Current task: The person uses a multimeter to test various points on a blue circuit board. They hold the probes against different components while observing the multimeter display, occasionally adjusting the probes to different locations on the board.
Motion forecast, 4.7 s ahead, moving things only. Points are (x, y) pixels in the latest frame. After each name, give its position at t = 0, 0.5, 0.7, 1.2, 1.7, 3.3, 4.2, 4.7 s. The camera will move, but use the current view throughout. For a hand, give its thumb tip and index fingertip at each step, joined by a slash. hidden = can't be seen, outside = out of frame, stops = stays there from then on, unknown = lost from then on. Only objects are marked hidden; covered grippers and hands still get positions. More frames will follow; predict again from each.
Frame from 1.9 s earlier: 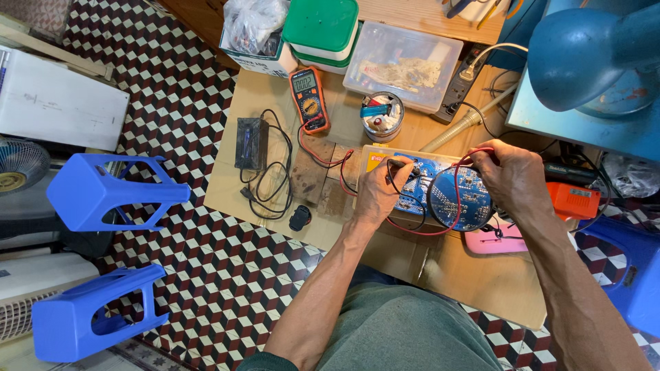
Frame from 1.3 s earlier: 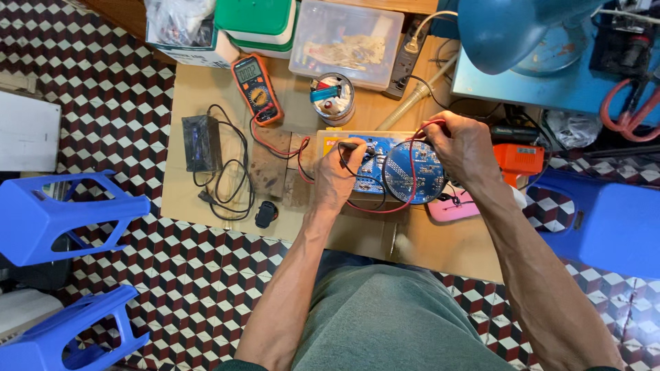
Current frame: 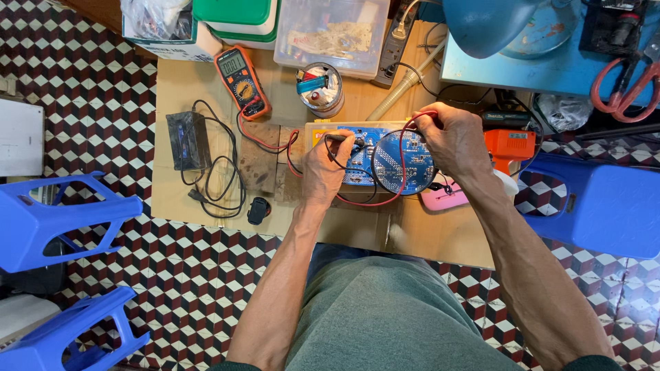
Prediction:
right hand: (419, 114)/(417, 116) (419, 115)/(417, 116) (418, 115)/(417, 116) (419, 114)/(417, 116) (419, 114)/(417, 116) (419, 114)/(417, 116) (407, 115)/(410, 115) (404, 116)/(408, 117)

